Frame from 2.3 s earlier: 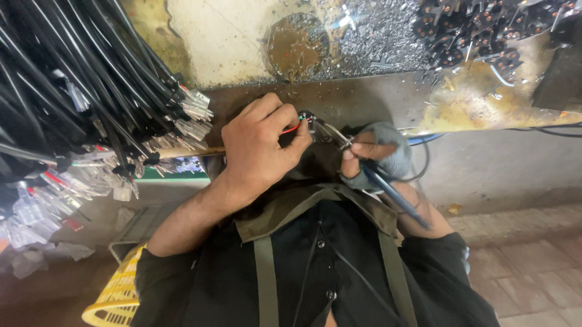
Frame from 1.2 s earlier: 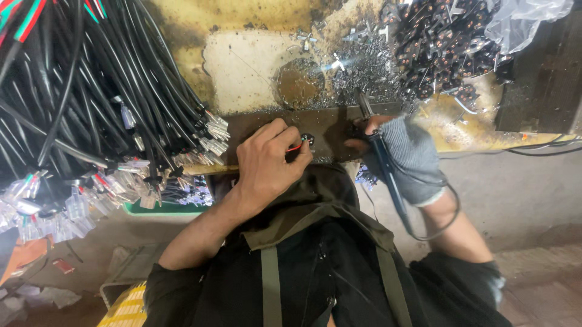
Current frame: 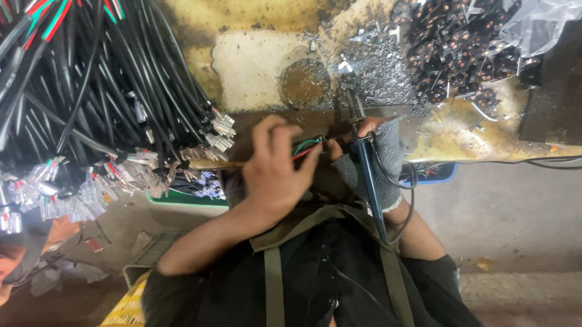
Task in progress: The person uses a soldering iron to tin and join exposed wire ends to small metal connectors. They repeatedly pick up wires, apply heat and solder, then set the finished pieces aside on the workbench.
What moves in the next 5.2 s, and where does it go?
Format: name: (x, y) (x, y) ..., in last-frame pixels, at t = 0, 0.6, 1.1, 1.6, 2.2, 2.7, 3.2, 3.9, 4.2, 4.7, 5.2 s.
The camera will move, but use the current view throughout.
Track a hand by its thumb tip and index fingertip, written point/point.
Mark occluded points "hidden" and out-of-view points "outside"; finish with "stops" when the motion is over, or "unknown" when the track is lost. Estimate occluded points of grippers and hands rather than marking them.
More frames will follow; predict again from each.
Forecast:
blue-handled soldering iron: (366, 163) (364, 174) (378, 166) (390, 160) (387, 161) (374, 168) (358, 164) (380, 202) (369, 203) (385, 199) (387, 207)
black cable with red and green wires: (298, 152) (165, 40) hidden hidden hidden hidden hidden hidden hidden hidden hidden
black cable with red and green wires: hidden hidden hidden (309, 162) (312, 148) (303, 154) (278, 121) (305, 155) (307, 153) stops
small round black connector: (345, 143) (330, 131) (325, 132) (325, 132) (325, 132) (325, 132) (329, 136) (325, 147) stops
left hand: (314, 151)/(294, 137) (202, 77)/(173, 38) (142, 88)/(127, 79) (315, 167)/(309, 163) (320, 152)/(315, 148) (319, 149)/(310, 142) (296, 116)/(286, 118) (321, 151)/(313, 149) (320, 149)/(313, 147) (322, 151)/(313, 150) (323, 152)/(314, 150)
right hand: (332, 141)/(359, 134) (335, 152)/(357, 144) (357, 152)/(369, 133) (344, 149)/(379, 128) (336, 151)/(358, 135) (334, 149)/(351, 144) (325, 145)/(353, 138) (360, 174)/(371, 173) (354, 177)/(363, 181) (363, 176)/(369, 179) (370, 184)/(377, 192)

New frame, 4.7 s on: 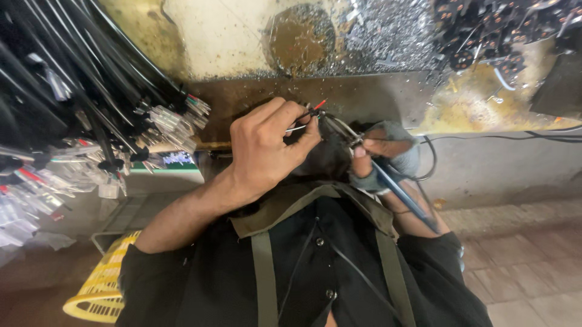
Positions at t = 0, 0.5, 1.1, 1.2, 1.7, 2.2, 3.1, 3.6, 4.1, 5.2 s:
blue-handled soldering iron: (378, 169) (378, 176) (372, 182) (381, 178) (373, 184) (386, 164) (376, 178) (370, 158) (376, 141) (339, 153)
black cable with red and green wires: (297, 123) (300, 124) (301, 128) (302, 128) (302, 129) (300, 128) (301, 130) (296, 131) (284, 138) (283, 130)
small round black connector: (319, 114) (319, 114) (319, 114) (319, 114) (319, 114) (319, 114) (316, 113) (328, 117) (316, 119) (305, 112)
left hand: (314, 120)/(303, 119) (315, 122)/(304, 119) (316, 126)/(304, 124) (317, 125)/(304, 123) (318, 124)/(304, 125) (315, 124)/(303, 123) (314, 124)/(302, 121) (316, 128)/(310, 114) (309, 130)/(306, 118) (297, 121)/(294, 118)
right hand: (355, 144)/(362, 147) (361, 152)/(368, 160) (366, 150)/(370, 154) (365, 147)/(368, 149) (360, 158)/(364, 165) (343, 159)/(360, 151) (371, 161)/(328, 145) (342, 137)/(341, 128) (345, 135)/(360, 115) (309, 140)/(325, 129)

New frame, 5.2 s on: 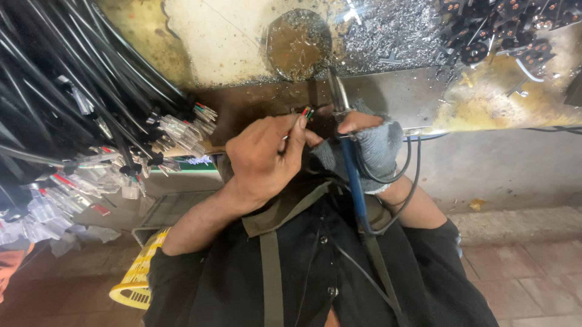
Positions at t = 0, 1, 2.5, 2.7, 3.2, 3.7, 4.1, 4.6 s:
blue-handled soldering iron: (350, 153) (380, 171) (374, 180) (375, 178) (380, 175) (445, 92) (448, 143) (412, 140)
black cable with red and green wires: (291, 132) (296, 127) (302, 124) (301, 123) (300, 123) (309, 112) (309, 113) (306, 116)
left hand: (304, 122)/(302, 120) (309, 123)/(298, 126) (313, 122)/(300, 125) (314, 121)/(299, 124) (312, 120)/(298, 124) (313, 111)/(302, 112) stops
right hand: (319, 140)/(336, 128) (351, 156)/(360, 136) (359, 151)/(366, 152) (357, 150)/(366, 152) (357, 149)/(361, 151) (446, 29)/(470, 40) (426, 54)/(488, 42) (400, 91)/(422, 104)

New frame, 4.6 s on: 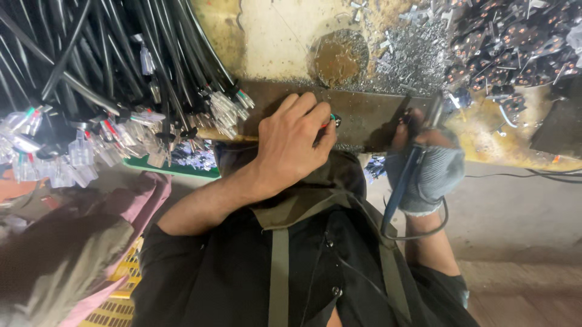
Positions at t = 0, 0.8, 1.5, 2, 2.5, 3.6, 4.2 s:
blue-handled soldering iron: (411, 163) (404, 157) (404, 163) (375, 154) (375, 152) (416, 139) (401, 133)
black cable with red and green wires: (324, 128) (324, 129) (326, 127) (323, 127) (275, 125) outside outside
black cable with red and green wires: hidden hidden hidden hidden hidden (337, 140) (329, 129)
small round black connector: (336, 121) (335, 124) (335, 122) (331, 123) (331, 105) hidden hidden
small round black connector: (406, 116) (395, 113) (368, 120) (351, 124) hidden (353, 114) (353, 114)
left hand: (332, 124)/(321, 124) (331, 128)/(320, 129) (331, 127)/(322, 126) (326, 133)/(319, 128) (263, 124)/(260, 117) (332, 152)/(325, 146) (342, 131)/(343, 114)
right hand: (405, 121)/(424, 133) (396, 122)/(407, 118) (398, 126)/(404, 106) (342, 129)/(378, 120) (339, 122)/(373, 114) (375, 117)/(405, 111) (353, 121)/(392, 103)

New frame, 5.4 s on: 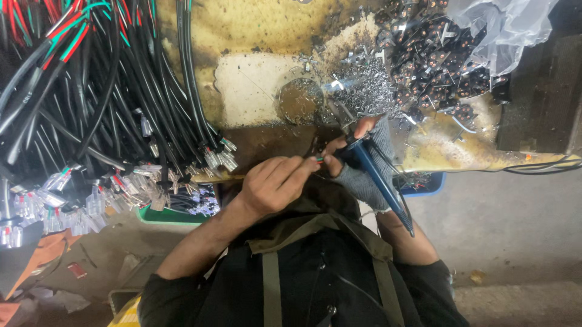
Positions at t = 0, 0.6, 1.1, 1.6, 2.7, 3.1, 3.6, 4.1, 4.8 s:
blue-handled soldering iron: (366, 163) (364, 169) (359, 172) (344, 174) (362, 204) (371, 196) (369, 201) (373, 202) (371, 188)
black cable with red and green wires: (307, 161) (299, 160) (278, 135) (278, 135) (302, 157) stops
left hand: (315, 165)/(313, 158) (314, 157)/(307, 151) (290, 134)/(280, 134) (292, 130)/(283, 132) (312, 156)/(304, 154) stops
right hand: (327, 158)/(354, 134) (324, 154)/(345, 144) (322, 153)/(346, 144) (312, 156)/(334, 146) (347, 178)/(355, 179) (349, 168)/(359, 168) (349, 174)/(357, 176) (350, 181)/(359, 177) (352, 182)/(368, 165)

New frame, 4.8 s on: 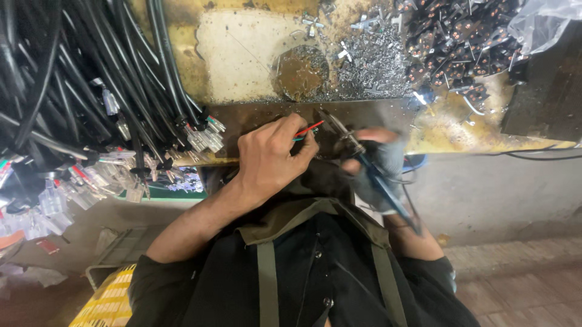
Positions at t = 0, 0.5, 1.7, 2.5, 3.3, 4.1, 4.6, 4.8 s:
blue-handled soldering iron: (369, 169) (357, 156) (356, 156) (348, 163) (342, 168) (365, 189) stops
black cable with red and green wires: (300, 135) (297, 137) (292, 144) (265, 118) (284, 150) (292, 142) stops
small round black connector: (315, 133) (314, 135) (311, 137) (284, 100) (306, 141) (308, 134) stops
left hand: (311, 134)/(301, 131) (309, 137)/(300, 131) (304, 142)/(301, 134) (283, 105)/(272, 115) (299, 150)/(292, 149) (305, 141)/(295, 140) stops
right hand: (349, 162)/(367, 144) (317, 131)/(329, 127) (323, 142)/(349, 124) (307, 140)/(332, 130) (339, 136)/(325, 144) (339, 159)/(344, 165) (338, 163)/(343, 164) (341, 160)/(348, 161)

